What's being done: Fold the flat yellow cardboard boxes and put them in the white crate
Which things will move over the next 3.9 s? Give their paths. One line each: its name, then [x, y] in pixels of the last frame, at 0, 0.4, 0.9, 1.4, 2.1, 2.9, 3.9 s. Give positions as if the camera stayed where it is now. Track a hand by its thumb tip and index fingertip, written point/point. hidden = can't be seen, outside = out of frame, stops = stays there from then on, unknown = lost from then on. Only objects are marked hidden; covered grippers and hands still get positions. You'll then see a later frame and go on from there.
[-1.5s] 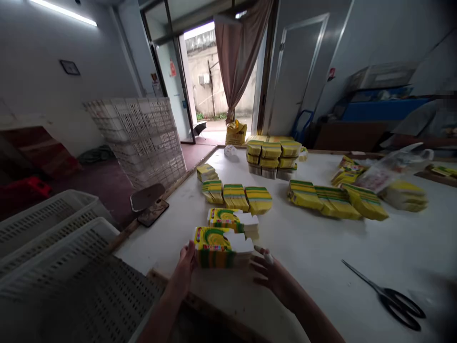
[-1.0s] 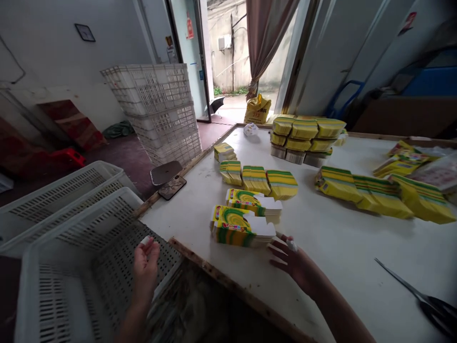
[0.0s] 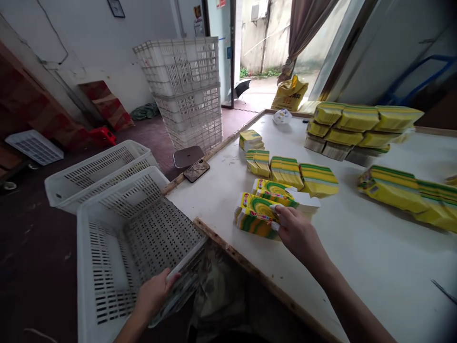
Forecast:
white plastic crate: [139, 252] [135, 258] [132, 263] [143, 258] stops
yellow cardboard box: [261, 207] [263, 207] [264, 205] [238, 248] [248, 250] [256, 260] [259, 280]
left hand: [176, 273]/[172, 283] [188, 268]/[184, 274] [191, 265]/[186, 266] [221, 271]/[237, 230] unknown
right hand: [278, 222]/[272, 210] [280, 222]/[275, 210] [280, 222]/[277, 209] [256, 267]/[261, 251] [260, 269]/[258, 253] [272, 273]/[269, 275] unknown

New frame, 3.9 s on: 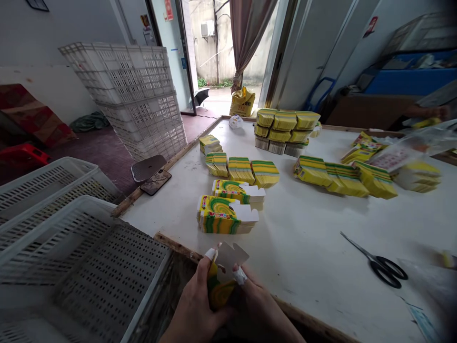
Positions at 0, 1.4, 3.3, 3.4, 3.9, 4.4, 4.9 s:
yellow cardboard box: [223, 276] [213, 271] [214, 266] [216, 266] [215, 264] [221, 264] [216, 265]
left hand: [228, 304]/[213, 251] [212, 284]/[209, 257] [213, 273]/[210, 252] [211, 272]/[210, 253] [212, 270]/[204, 248] [210, 268]/[211, 250] [219, 272]/[207, 245]

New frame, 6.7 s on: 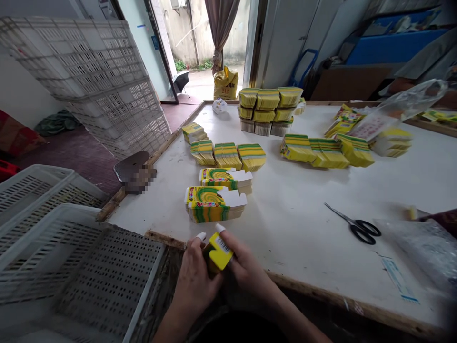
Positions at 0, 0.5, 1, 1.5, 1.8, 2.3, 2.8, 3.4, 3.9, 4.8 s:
yellow cardboard box: [217, 253] [211, 259] [213, 257] [211, 252] [209, 253] [215, 259] [211, 252] [208, 253] [149, 260] [149, 260]
yellow cardboard box: hidden hidden hidden hidden hidden hidden hidden [214, 197] [207, 194] [186, 244]
left hand: [216, 264]/[206, 238] [208, 272]/[204, 244] [212, 266]/[206, 245] [214, 265]/[201, 244] [213, 266]/[199, 247] [218, 272]/[208, 256] [215, 265]/[199, 245] [211, 270]/[196, 245] [153, 275]/[146, 254] unknown
right hand: [223, 255]/[216, 227] [225, 273]/[213, 260] [225, 244]/[221, 222] [230, 242]/[219, 224] [226, 247]/[216, 226] [225, 242]/[215, 231] [225, 244]/[216, 223] [215, 260]/[215, 221] [223, 204]/[218, 191] [200, 263]/[202, 246]

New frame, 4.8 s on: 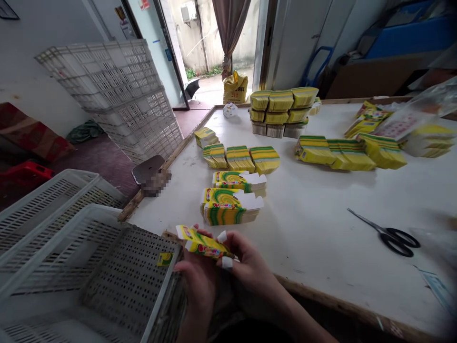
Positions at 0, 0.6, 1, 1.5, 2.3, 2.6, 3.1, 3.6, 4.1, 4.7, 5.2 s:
yellow cardboard box: [204, 245] [226, 255] [221, 256] [230, 253] [239, 262] [233, 260] [227, 257] [229, 258] [223, 249] [224, 246] [182, 249]
right hand: [217, 265]/[218, 247] [233, 274]/[229, 274] [247, 271]/[242, 263] unknown

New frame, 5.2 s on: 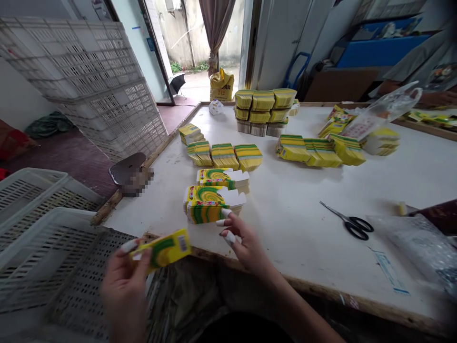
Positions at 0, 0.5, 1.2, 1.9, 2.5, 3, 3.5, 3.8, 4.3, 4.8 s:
yellow cardboard box: [163, 251] [98, 336] stops
yellow cardboard box: [211, 196] [208, 193] [186, 250] [204, 254] [212, 262] [218, 244] [215, 249] [212, 254] [214, 254] [220, 253]
left hand: [150, 247]/[140, 241] [143, 249]/[138, 244] [157, 257]/[183, 233] [223, 270]/[206, 236] [224, 268]/[202, 240] [214, 255]/[214, 242] [213, 257]/[208, 239] [221, 263]/[205, 243] [222, 265]/[210, 247] [223, 270]/[218, 241]
right hand: [226, 229]/[222, 212] [225, 202]/[218, 189] [196, 269]/[198, 245] [224, 259]/[209, 259] [213, 252]/[205, 257] [223, 246]/[229, 247] [226, 251]/[228, 255] [235, 248]/[223, 243] [225, 244]/[212, 242] [220, 260]/[213, 233]

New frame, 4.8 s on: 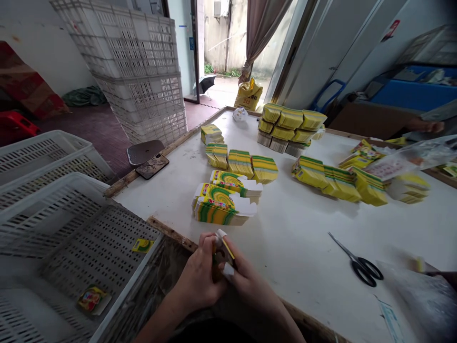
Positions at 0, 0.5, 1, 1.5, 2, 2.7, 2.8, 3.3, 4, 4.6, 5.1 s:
yellow cardboard box: [223, 255] [215, 253] [213, 240] [214, 237] [215, 241] [214, 238] [215, 238] [218, 240] [67, 263] stops
yellow cardboard box: hidden hidden hidden hidden hidden hidden hidden [222, 195] [220, 194] [175, 243] [188, 240]
left hand: [220, 272]/[222, 243] [213, 266]/[214, 242] [204, 237]/[199, 229] [202, 239]/[200, 235] [208, 247]/[207, 242] [207, 243]/[208, 237] [209, 244]/[210, 238] [212, 251]/[212, 243] [144, 226]/[153, 219] [152, 249]/[177, 226] [161, 242]/[192, 233]
right hand: [221, 262]/[218, 233] [226, 259]/[223, 233] [228, 251]/[224, 237] [228, 249]/[226, 229] [229, 253]/[221, 245] [228, 251]/[224, 236] [228, 250]/[231, 227] [235, 242]/[236, 218] [236, 208]/[234, 192] [203, 267]/[199, 234] [196, 275]/[199, 245]

